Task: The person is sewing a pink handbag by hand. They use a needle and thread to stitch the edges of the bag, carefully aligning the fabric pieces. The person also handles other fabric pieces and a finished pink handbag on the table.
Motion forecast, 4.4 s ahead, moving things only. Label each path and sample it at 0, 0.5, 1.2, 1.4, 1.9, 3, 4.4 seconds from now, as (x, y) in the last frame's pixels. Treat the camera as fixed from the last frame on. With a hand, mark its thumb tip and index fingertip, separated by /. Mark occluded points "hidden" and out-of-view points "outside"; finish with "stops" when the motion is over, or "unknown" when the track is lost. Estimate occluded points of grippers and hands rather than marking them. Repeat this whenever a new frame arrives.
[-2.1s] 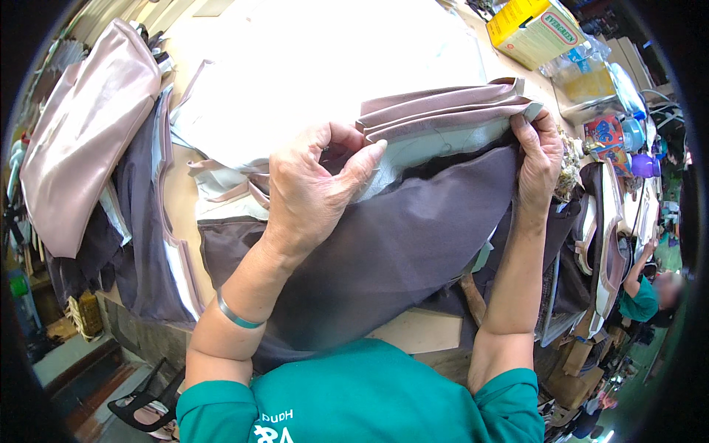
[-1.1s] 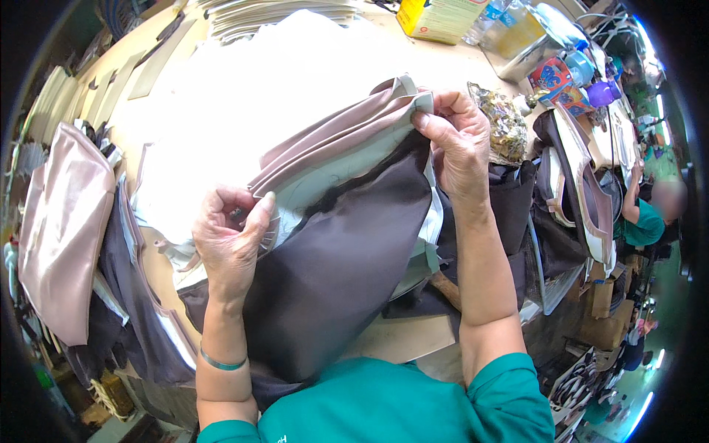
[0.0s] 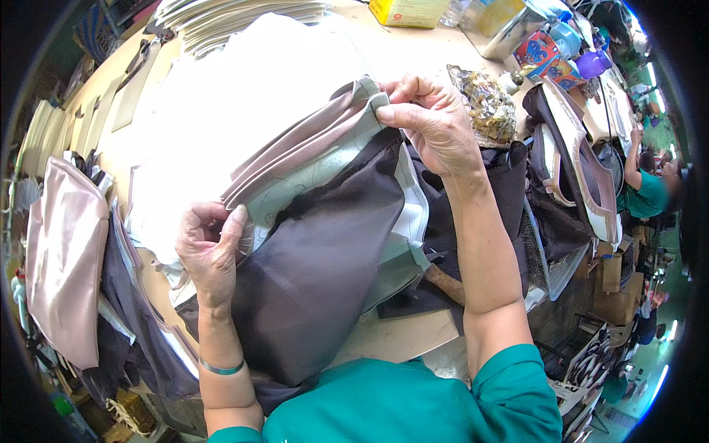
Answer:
white inside-out bag body with pink trim: (405, 227) (410, 229) (431, 229) (431, 229) (423, 226) (392, 226) (406, 237)
left hand: (232, 209)/(220, 215) (243, 212)/(229, 213) (254, 204)/(238, 205) (250, 200)/(225, 187) (245, 205)/(236, 185) (243, 214)/(232, 191) (252, 219)/(229, 184)
right hand: (388, 115)/(391, 106) (377, 105)/(384, 98) (385, 101)/(393, 94) (385, 101)/(392, 94) (387, 107)/(393, 97) (373, 123)/(378, 106) (405, 125)/(411, 116)

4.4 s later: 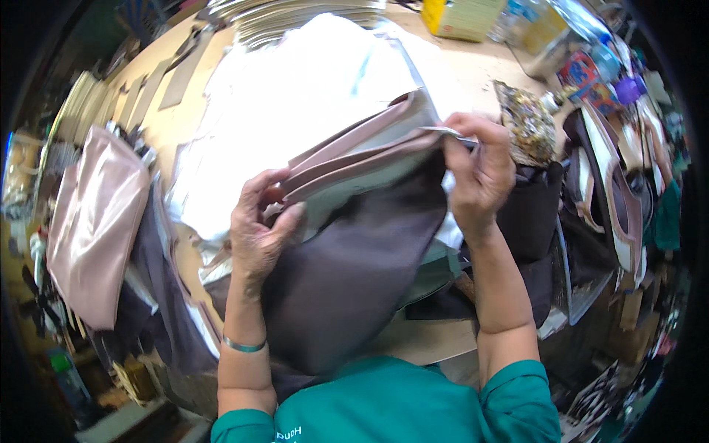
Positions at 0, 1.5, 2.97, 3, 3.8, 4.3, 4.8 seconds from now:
dark brown bag lining with pink trim: (343, 260) (166, 298) (133, 309) (131, 308) (129, 311) (142, 299) (167, 286)
white inside-out bag body with pink trim: (441, 244) (334, 240) stops
left hand: (300, 205)/(282, 170) (84, 374)/(81, 354) (169, 325)/(169, 314) (173, 325)/(170, 313) (157, 366)/(154, 350) (187, 340)/(178, 340) (212, 337)/(207, 336)
right hand: (455, 133)/(461, 126) (332, 322)/(311, 296) (200, 347)/(158, 321) (199, 347)/(156, 322) (178, 346)/(162, 336) (164, 329)/(164, 282) (195, 308)/(190, 286)

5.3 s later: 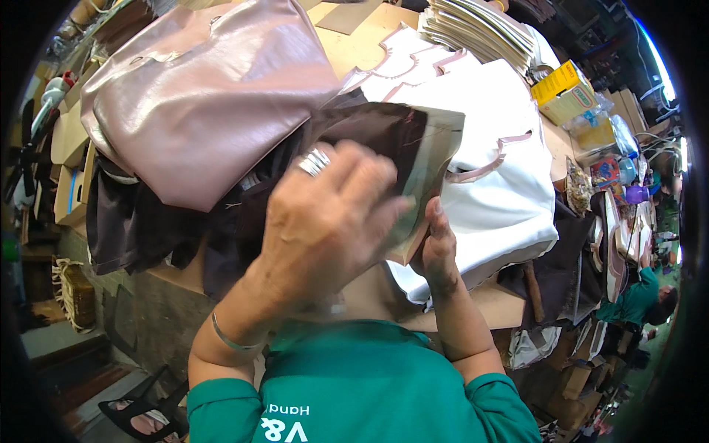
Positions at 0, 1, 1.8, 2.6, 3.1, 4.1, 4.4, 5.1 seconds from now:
dark brown bag lining with pink trim: (388, 138) (381, 229) (411, 209) (393, 207) (391, 210) (393, 207) (403, 207) (398, 212)
left hand: (394, 208)/(386, 180) (321, 249)/(310, 211) (380, 290)/(381, 273) (388, 294)/(389, 285) (383, 291)/(383, 279) (394, 275)/(394, 266) (394, 272)/(402, 253) (395, 264)/(390, 266)
right hand: (438, 198)/(393, 183) (369, 170)/(358, 155) (395, 292)/(403, 284) (396, 307)/(401, 303) (414, 292)/(416, 286) (414, 269)/(402, 272) (426, 269)/(415, 274) (419, 281)/(418, 265)

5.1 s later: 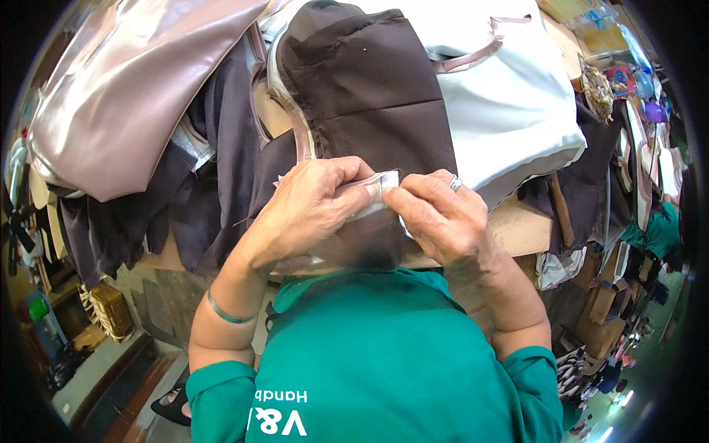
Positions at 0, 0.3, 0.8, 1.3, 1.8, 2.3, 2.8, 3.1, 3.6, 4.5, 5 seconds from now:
dark brown bag lining with pink trim: (360, 122) (358, 122) (354, 121) (355, 123) (333, 154) (276, 162) (285, 200) (301, 191) (308, 176) (322, 217) (320, 279)
black thread snips: (455, 240) (455, 240) (455, 240) (455, 240) (455, 240) (455, 240) (455, 240) (455, 240) (459, 237) (533, 269) (420, 196)
left hand: (370, 193)/(367, 196) (368, 202)/(362, 208) (356, 218)/(356, 206) (351, 217)/(354, 207) (224, 205)/(230, 181) (241, 297)/(249, 275) (176, 241)/(163, 228) (276, 133)/(262, 107) (316, 92)/(295, 68) (366, 136)/(361, 118) (368, 213)/(353, 205)
right hand: (407, 211)/(399, 191) (397, 221)/(391, 201) (381, 209)/(377, 197) (381, 201)/(374, 195) (403, 273)/(402, 267) (359, 132)/(327, 71) (378, 275)/(357, 271) (424, 258)/(415, 246) (452, 245)/(464, 228) (518, 278)/(507, 264) (434, 199)/(403, 203)

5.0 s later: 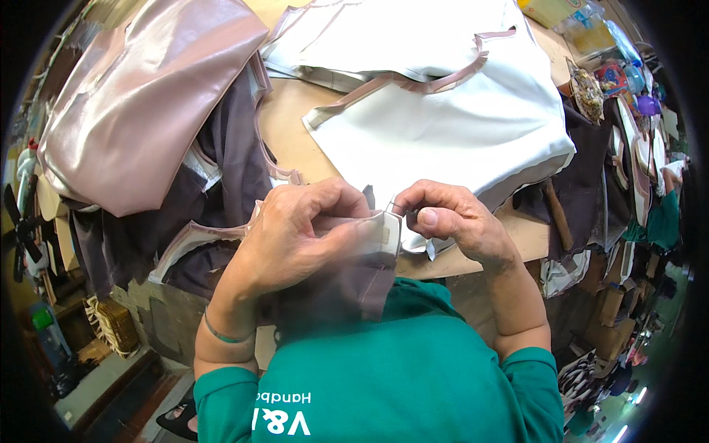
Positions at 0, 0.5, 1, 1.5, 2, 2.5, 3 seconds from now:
dark brown bag lining with pink trim: (321, 288) (324, 286) (338, 287) (368, 282) (351, 286) (345, 276) (344, 272)
black thread snips: (408, 210) (418, 199) (428, 183) (425, 195) (423, 192) (431, 196) (417, 204)
left hand: (363, 228)/(350, 221) (366, 219)/(356, 214) (367, 214)/(353, 207) (369, 223)/(364, 218) (362, 230)/(360, 215) (366, 211)/(356, 203) (364, 201)/(358, 199)
right hand: (421, 212)/(397, 218) (423, 207)/(406, 199) (404, 204)/(390, 202) (393, 217)/(384, 214) (399, 213)/(387, 212) (401, 207)/(400, 197) (392, 213)/(393, 203)

